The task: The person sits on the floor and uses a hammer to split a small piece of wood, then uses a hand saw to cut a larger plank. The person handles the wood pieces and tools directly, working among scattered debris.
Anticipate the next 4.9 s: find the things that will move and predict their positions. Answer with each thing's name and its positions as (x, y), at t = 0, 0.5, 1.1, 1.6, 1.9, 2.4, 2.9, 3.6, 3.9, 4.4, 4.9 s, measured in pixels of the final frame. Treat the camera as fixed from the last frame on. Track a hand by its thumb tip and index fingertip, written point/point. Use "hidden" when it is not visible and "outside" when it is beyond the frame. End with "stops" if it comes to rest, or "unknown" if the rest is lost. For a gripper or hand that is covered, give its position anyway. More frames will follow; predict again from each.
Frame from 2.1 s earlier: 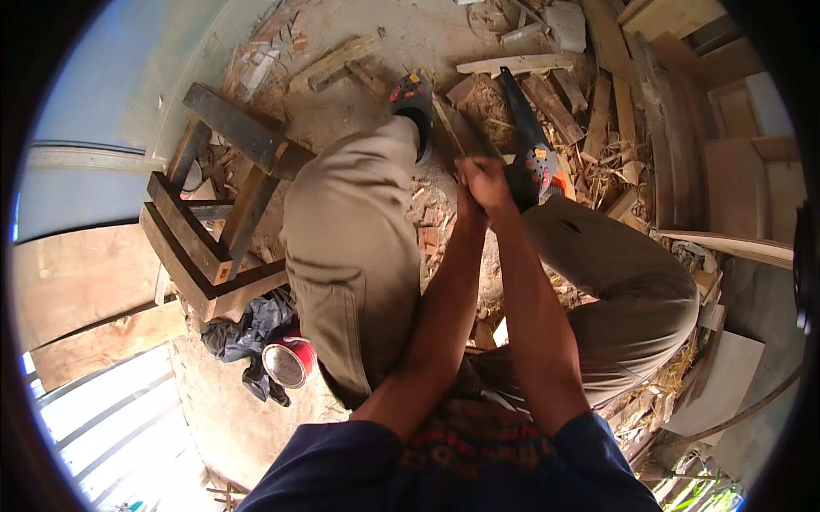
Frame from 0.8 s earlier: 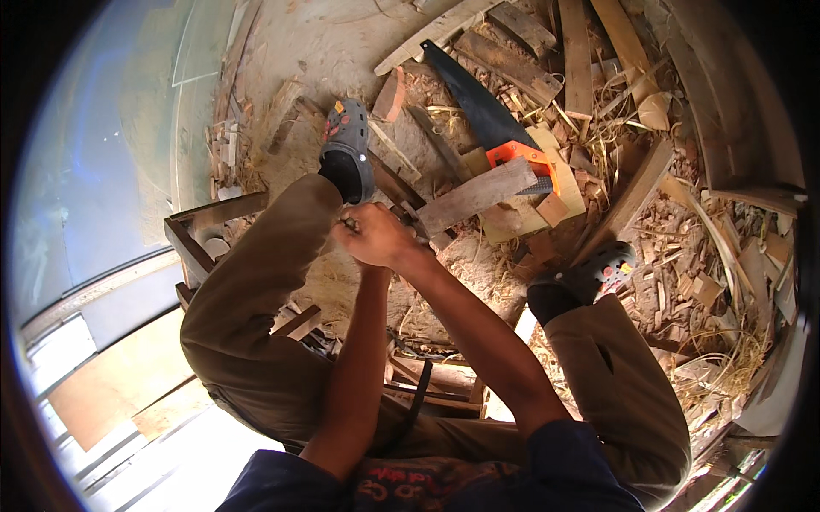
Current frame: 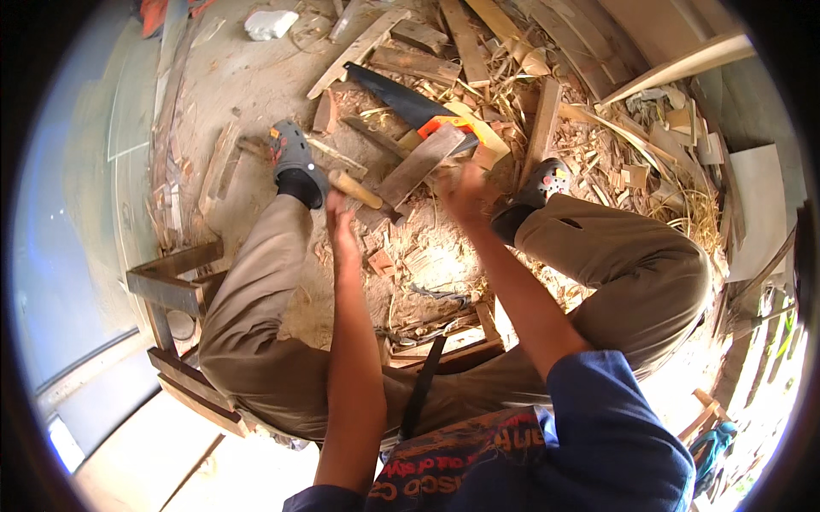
wooden-handled claw hammer: (365, 196) (353, 193) (352, 184) (351, 187) (354, 190) (357, 190) (345, 179) (325, 167) (343, 180) (373, 161) (363, 160)
small reddish wood block: (484, 156) (484, 156) (462, 172) (398, 194) (399, 191) (395, 190) (393, 202) (379, 204) (391, 196) (381, 203) (389, 212)
left hand: (358, 204)/(345, 187) (322, 161)/(331, 164) (308, 144)/(321, 154) (304, 151)/(321, 155) (306, 156)/(322, 160) (315, 161)/(330, 166) (297, 153)/(319, 160) (273, 136)/(299, 142) (287, 144)/(310, 151) (339, 129)/(358, 142) (387, 202)/(374, 200)
right hand: (445, 179)/(454, 168) (487, 178)/(494, 156) (458, 176)/(476, 163) (382, 215)/(392, 185) (397, 224)/(408, 182) (478, 199)/(491, 180) (408, 212)/(408, 186) (386, 220)/(389, 183) (394, 206)/(405, 177) (373, 176)/(375, 156) (358, 165)/(368, 162)

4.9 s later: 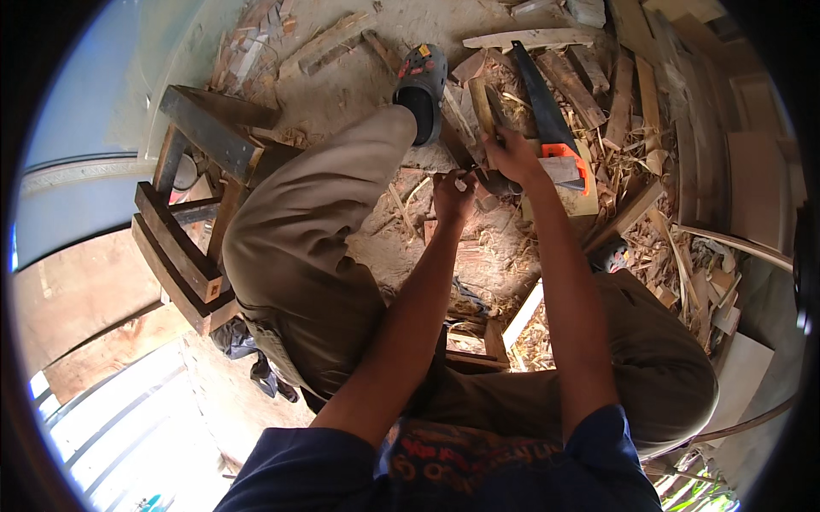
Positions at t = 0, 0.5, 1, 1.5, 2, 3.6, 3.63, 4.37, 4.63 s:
wooden-handled claw hammer: (489, 134) (473, 137) (470, 139) (470, 135) (472, 144) (439, 166) (439, 166) (458, 174) (466, 172)
left hand: (475, 182)/(464, 173) (478, 186)/(469, 181) (474, 187)/(464, 176) (490, 205)/(467, 176) (485, 208)/(468, 177) (420, 140)/(444, 130) (420, 141)/(444, 131) (437, 146)/(453, 137) (448, 135)/(462, 132)
right hand: (484, 136)/(490, 138) (463, 134)/(467, 140) (456, 136)/(469, 142) (451, 125)/(464, 136) (435, 90)/(450, 113) (421, 121)/(421, 131) (420, 123)/(420, 131) (442, 118)/(440, 126) (445, 111)/(441, 128)

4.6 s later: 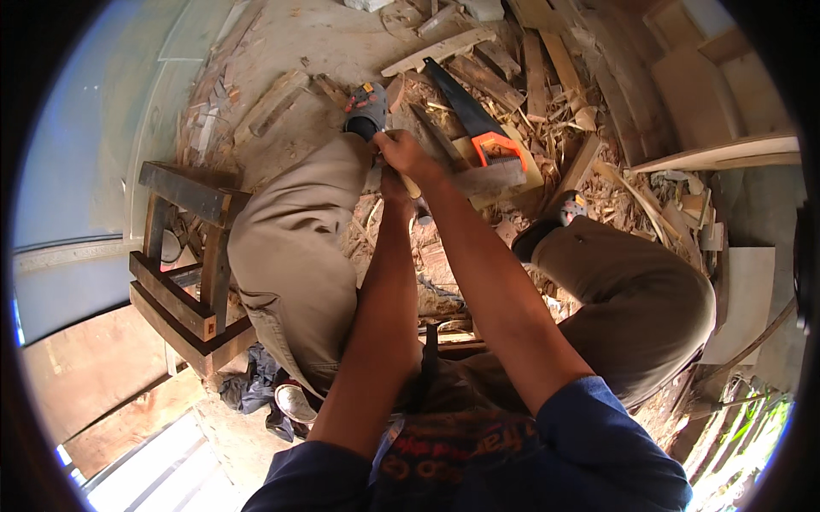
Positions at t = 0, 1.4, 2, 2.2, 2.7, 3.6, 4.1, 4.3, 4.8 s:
wooden-handled claw hammer: (409, 183) (424, 183) (431, 190) (427, 172) (428, 147) (429, 182) (430, 194) (430, 189) (433, 175)
left hand: (385, 156)/(397, 150) (402, 158)/(414, 150) (409, 161)/(420, 156) (409, 150)/(422, 147) (415, 143)/(420, 142) (406, 153)/(416, 151) (414, 171)/(421, 168) (418, 173)/(423, 171) (393, 204)/(409, 196)
right hand: (374, 135)/(376, 151) (404, 136)/(400, 145) (411, 144)/(409, 158) (412, 119)/(411, 141) (415, 114)/(404, 129) (403, 132)/(404, 146) (410, 148)/(412, 161) (419, 159)/(422, 175) (429, 139)/(428, 157)

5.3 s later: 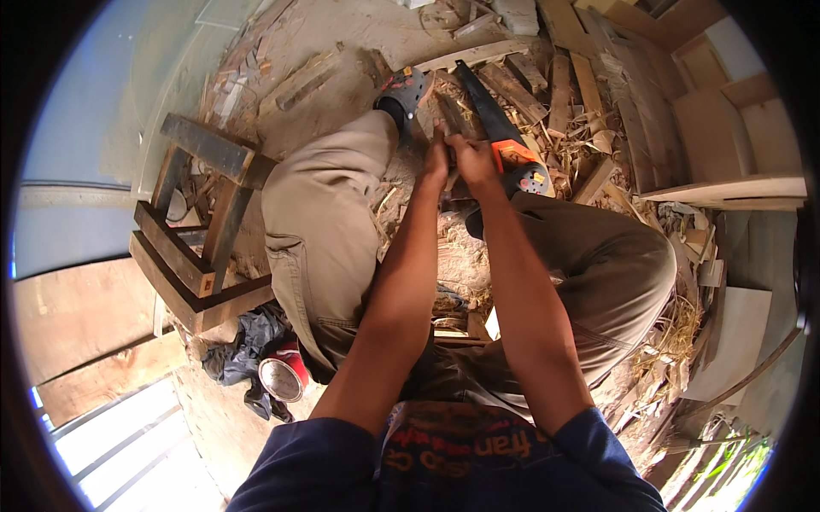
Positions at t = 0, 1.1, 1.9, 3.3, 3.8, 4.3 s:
wooden-handled claw hammer: (451, 173) (458, 164) (451, 155) (356, 94) (377, 89) (362, 94)
short grey-brown plank: hidden hidden hidden (470, 187) (493, 186) (497, 186)
left hand: (429, 118)/(457, 134) (444, 172)/(449, 172) (436, 186)/(424, 189) (361, 87)/(371, 101) (377, 79)/(393, 90) (362, 81)/(374, 92)
right hand: (449, 137)/(444, 145) (453, 131)/(453, 150) (433, 121)/(439, 142) (431, 198)/(465, 185) (438, 191)/(478, 171) (474, 211)/(481, 171)

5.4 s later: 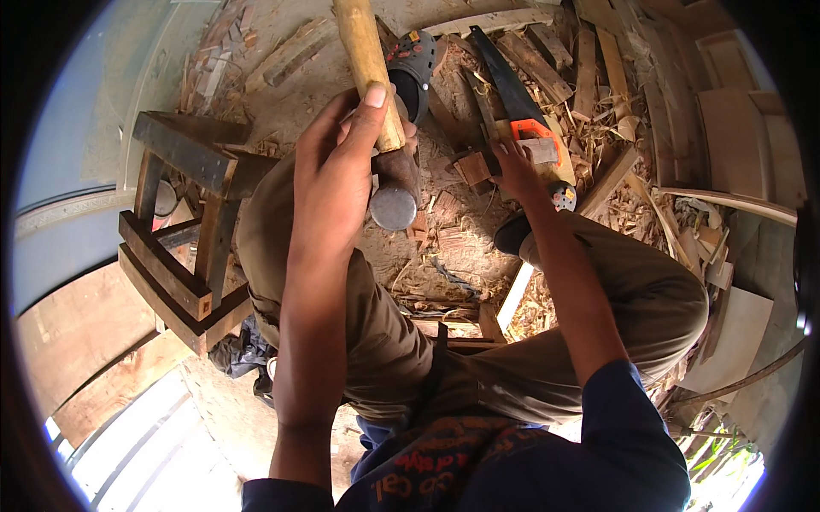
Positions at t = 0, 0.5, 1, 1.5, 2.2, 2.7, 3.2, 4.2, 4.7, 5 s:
wooden-handled claw hammer: (378, 102) (332, 106) (333, 112) (337, 105) (344, 103) (341, 102) (338, 101) (395, 118) (505, 145) (522, 158)
small reddish wood block: (418, 221) (416, 223) (443, 224) (480, 170) (470, 160) stops
left hand: (376, 89)/(392, 95) (328, 101)/(347, 101) (327, 103)/(347, 101) (339, 105)/(359, 105) (347, 107)/(362, 106) unknown
right hand: (494, 176)/(495, 144) (424, 234)/(427, 205) (439, 238)/(456, 208) (473, 182)/(499, 166) (464, 160)/(490, 150) (464, 162)/(482, 150) (469, 174)/(486, 155) (498, 157)/(501, 147) (497, 94)/(490, 110) (516, 94)/(520, 119)

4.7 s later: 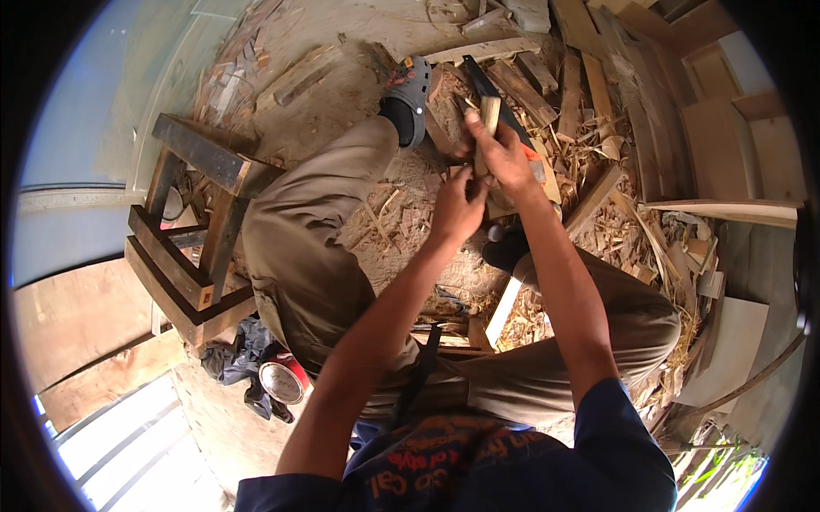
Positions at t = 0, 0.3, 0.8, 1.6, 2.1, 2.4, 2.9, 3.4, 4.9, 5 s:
wooden-handled claw hammer: (487, 160) (504, 173) (470, 165) (463, 151) (454, 156) (467, 156) (462, 168) (500, 252) hidden hidden
short grey-brown plank: (489, 171) (489, 171) (489, 171) (489, 171) (489, 171) (489, 171) (489, 171) (489, 171) (436, 215) (435, 213)
small reddish wood block: (460, 178) (460, 178) (449, 185) (434, 188) hidden hidden hidden (461, 220) hidden hidden
left hand: (491, 179)/(478, 171) (444, 186)/(426, 175) (457, 203)/(446, 175) (441, 199)/(417, 179) (431, 180)/(429, 188) (422, 153)/(431, 154) (444, 141)/(463, 143) (489, 225)/(497, 230) (388, 218)/(378, 217) (382, 217)/(370, 214)
right hand: (478, 114)/(475, 130) (498, 115)/(502, 138) (448, 114)/(459, 135) (466, 100)/(462, 116) (448, 106)/(446, 117) (470, 104)/(469, 118) (457, 126)/(449, 135) (508, 209)/(501, 226) (501, 210)/(491, 233) (501, 209)/(491, 233)

